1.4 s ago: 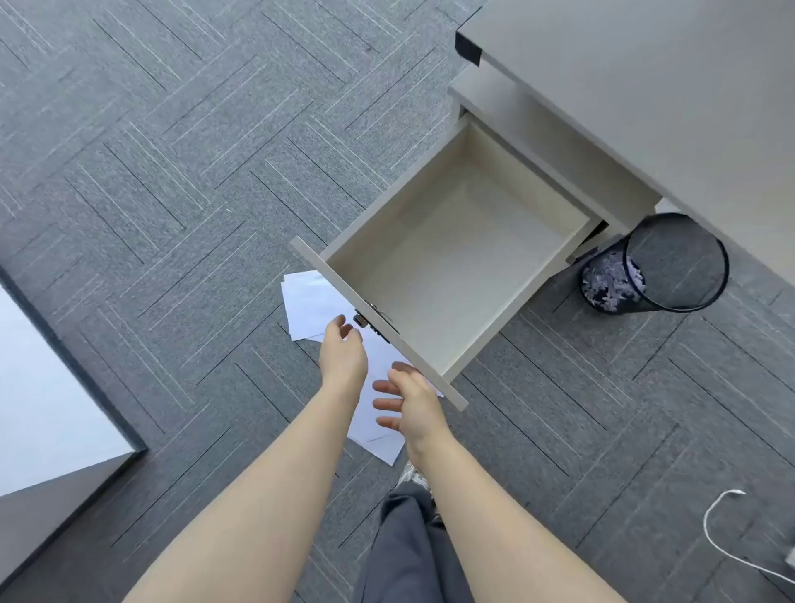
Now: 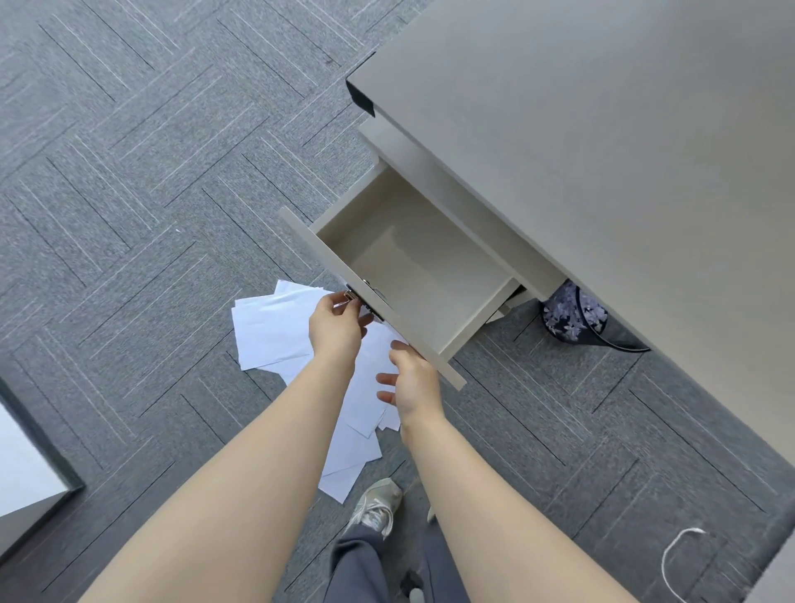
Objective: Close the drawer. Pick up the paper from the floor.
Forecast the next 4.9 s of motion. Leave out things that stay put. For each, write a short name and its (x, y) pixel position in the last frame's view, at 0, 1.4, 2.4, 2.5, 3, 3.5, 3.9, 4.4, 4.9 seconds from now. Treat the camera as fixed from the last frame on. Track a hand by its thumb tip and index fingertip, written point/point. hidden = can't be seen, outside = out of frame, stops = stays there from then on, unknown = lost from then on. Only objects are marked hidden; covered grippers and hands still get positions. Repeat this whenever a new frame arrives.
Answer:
grey drawer with lock: (397, 280) (446, 229) (444, 232) (445, 233) (443, 233) (443, 233) (443, 233) hidden hidden
stack of white paper sheets: (323, 373) (323, 373) (323, 373) (323, 373) (323, 373) (323, 373) (323, 373) (323, 373) (351, 389)
left hand: (352, 302)/(352, 297) (430, 226)/(430, 223) (412, 232)/(414, 226) (407, 234)/(417, 225) (432, 223)/(425, 238) (326, 349)/(329, 352) (301, 411)/(297, 410) (313, 411)/(299, 415) (316, 397)/(312, 409)
right hand: (396, 355)/(387, 340) (465, 288)/(465, 264) (463, 294)/(462, 265) (463, 294)/(463, 266) (462, 294)/(467, 264) (366, 337)/(360, 319) (351, 382)/(346, 372) (364, 363)/(367, 350) (361, 364)/(364, 358)

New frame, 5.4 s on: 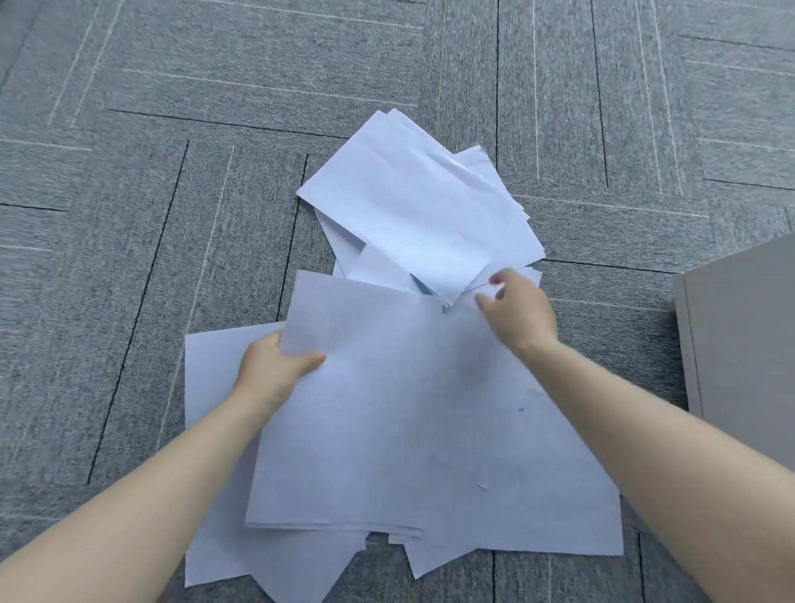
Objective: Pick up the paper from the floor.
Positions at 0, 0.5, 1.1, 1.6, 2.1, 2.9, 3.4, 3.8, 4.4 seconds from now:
stack of white paper sheets: (360, 398) (332, 367) (352, 361) (349, 375) (354, 376) (303, 417) (306, 403) (323, 381) (326, 383)
left hand: (324, 358)/(318, 345) (288, 337)/(282, 326) (297, 348)/(294, 339) (297, 349)/(297, 337) (300, 337)/(310, 325) (278, 374)/(273, 364) (264, 360)/(268, 357) (267, 353)/(271, 347) (275, 357)/(273, 354)
right hand: (481, 292)/(491, 282) (467, 233)/(529, 209) (497, 217)/(495, 224) (541, 196)/(553, 197) (443, 323)/(447, 318) (454, 296)/(487, 285) (466, 303)/(466, 318) (521, 296)/(516, 297) (508, 300)/(533, 313)

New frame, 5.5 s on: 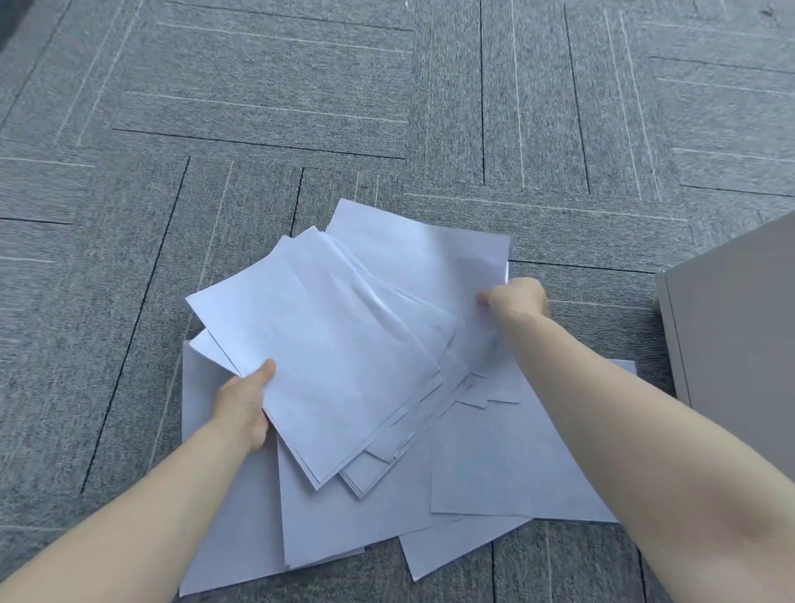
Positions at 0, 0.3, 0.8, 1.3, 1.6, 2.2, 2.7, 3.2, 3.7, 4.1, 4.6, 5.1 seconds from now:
stack of white paper sheets: (329, 354) (328, 362) (354, 384) (349, 386) (335, 376) (343, 373) (383, 340) (372, 360) (350, 372) (302, 370) (272, 376) (189, 401)
left hand: (277, 363)/(273, 364) (273, 361)/(270, 356) (295, 370)/(296, 362) (289, 374)/(288, 369) (273, 372)/(270, 371) (277, 371)/(273, 367) (291, 362)/(300, 353) (323, 355)/(313, 351) (303, 373)/(296, 360) (252, 376)/(245, 358) (204, 382)/(221, 364) (87, 428)/(141, 390)
right hand: (480, 301)/(492, 303) (516, 328)/(514, 318) (547, 396)/(573, 361) (557, 396)/(564, 375) (584, 356)/(582, 352) (644, 232)/(653, 234) (504, 295)/(520, 298) (421, 382)/(428, 367) (482, 316)/(492, 328) (455, 365)/(472, 325) (447, 322)/(455, 326) (363, 297)/(359, 292)

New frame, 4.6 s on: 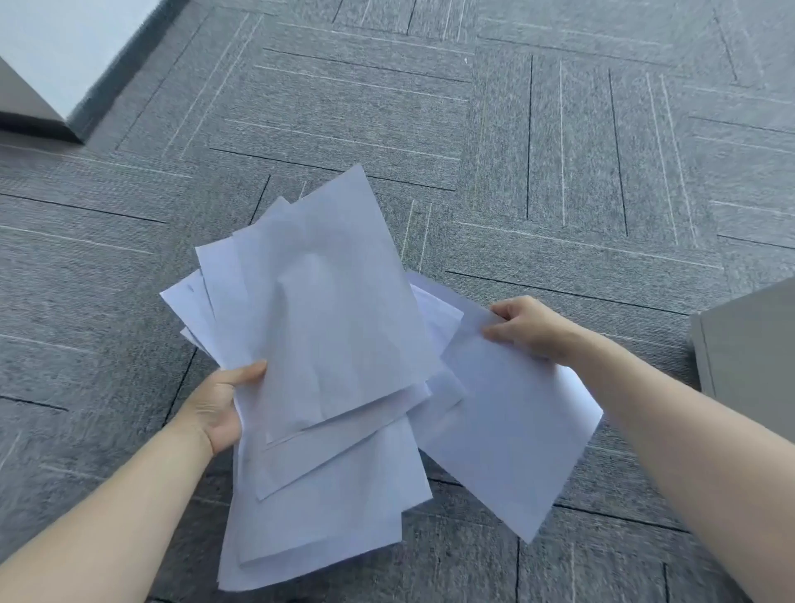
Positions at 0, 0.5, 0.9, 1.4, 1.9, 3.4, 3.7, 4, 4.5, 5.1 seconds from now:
stack of white paper sheets: (329, 367) (260, 378) (270, 394) (282, 391) (286, 389) (318, 383) (320, 380) (340, 369) (353, 375) (371, 315)
left hand: (270, 365)/(287, 351) (189, 385)/(223, 363) (213, 402)/(226, 394) (229, 401)/(221, 385) (228, 394)/(219, 390) (269, 378)/(263, 360) (274, 365)/(269, 351) (287, 344)/(283, 336) (311, 354)/(299, 342) (325, 301)/(319, 285)
right hand: (488, 336)/(495, 341) (414, 306)/(409, 302) (417, 326)/(418, 338) (421, 291)/(411, 295) (423, 314)/(413, 315) (487, 182)/(471, 181) (433, 222)/(415, 220) (405, 288)/(407, 290) (401, 326)/(411, 325) (445, 295)/(431, 279)

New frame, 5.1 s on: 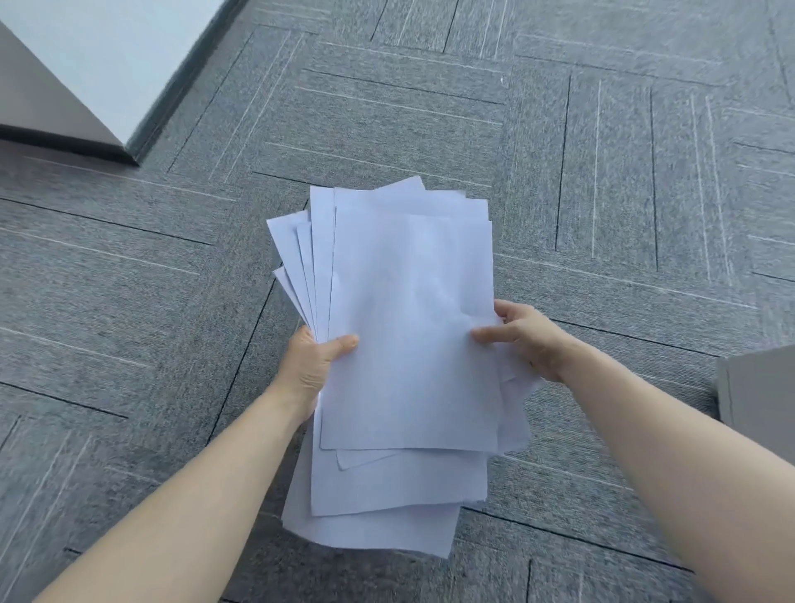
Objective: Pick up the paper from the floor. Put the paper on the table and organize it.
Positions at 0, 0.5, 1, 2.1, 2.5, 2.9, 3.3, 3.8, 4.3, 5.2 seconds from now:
stack of white paper sheets: (404, 354) (527, 238) hidden hidden hidden hidden hidden hidden hidden hidden
left hand: (363, 342)/(357, 323) (444, 215)/(421, 188) unknown
right hand: (474, 340)/(461, 321) (677, 232)/(657, 216) unknown

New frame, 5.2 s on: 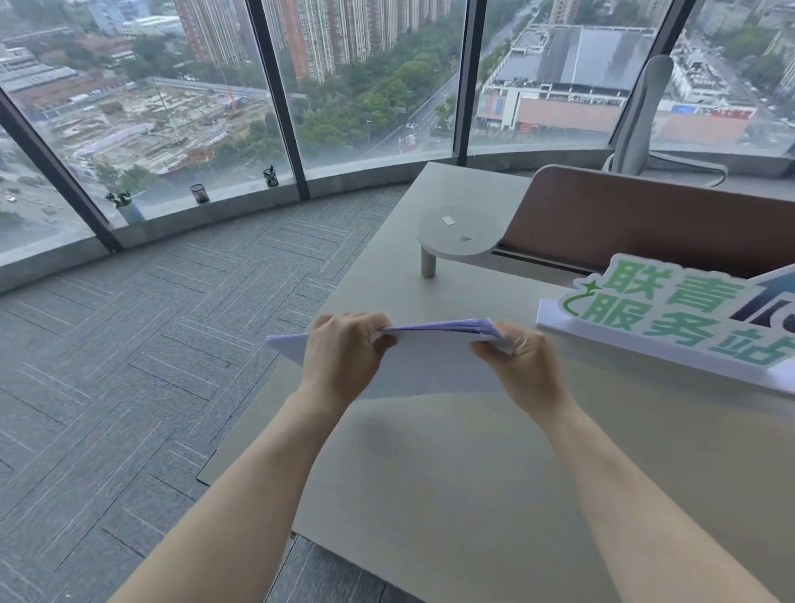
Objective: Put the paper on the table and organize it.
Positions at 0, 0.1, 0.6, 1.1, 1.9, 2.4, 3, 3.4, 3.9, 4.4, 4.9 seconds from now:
stack of white paper sheets: (416, 354) (419, 367) (447, 372) (464, 390) (459, 381) (462, 383) (462, 385) (461, 386) (461, 384) (463, 380) (463, 390)
left hand: (390, 333)/(383, 336) (382, 341)/(372, 342) (362, 365)/(358, 349) (388, 378)/(386, 368) (377, 330)/(370, 351) (375, 316)/(371, 342) (387, 338)/(383, 341) (383, 336)/(379, 337) (389, 373)/(386, 359) (390, 379)/(393, 366) (400, 399)/(395, 385)
right hand: (474, 346)/(471, 347) (484, 355)/(480, 354) (528, 370)/(527, 357) (545, 387)/(569, 355) (557, 388)/(543, 362) (556, 388)/(542, 362) (536, 396)/(534, 374) (532, 398)/(530, 379) (528, 398)/(524, 388) (536, 397)/(536, 381) (539, 408)/(536, 397)

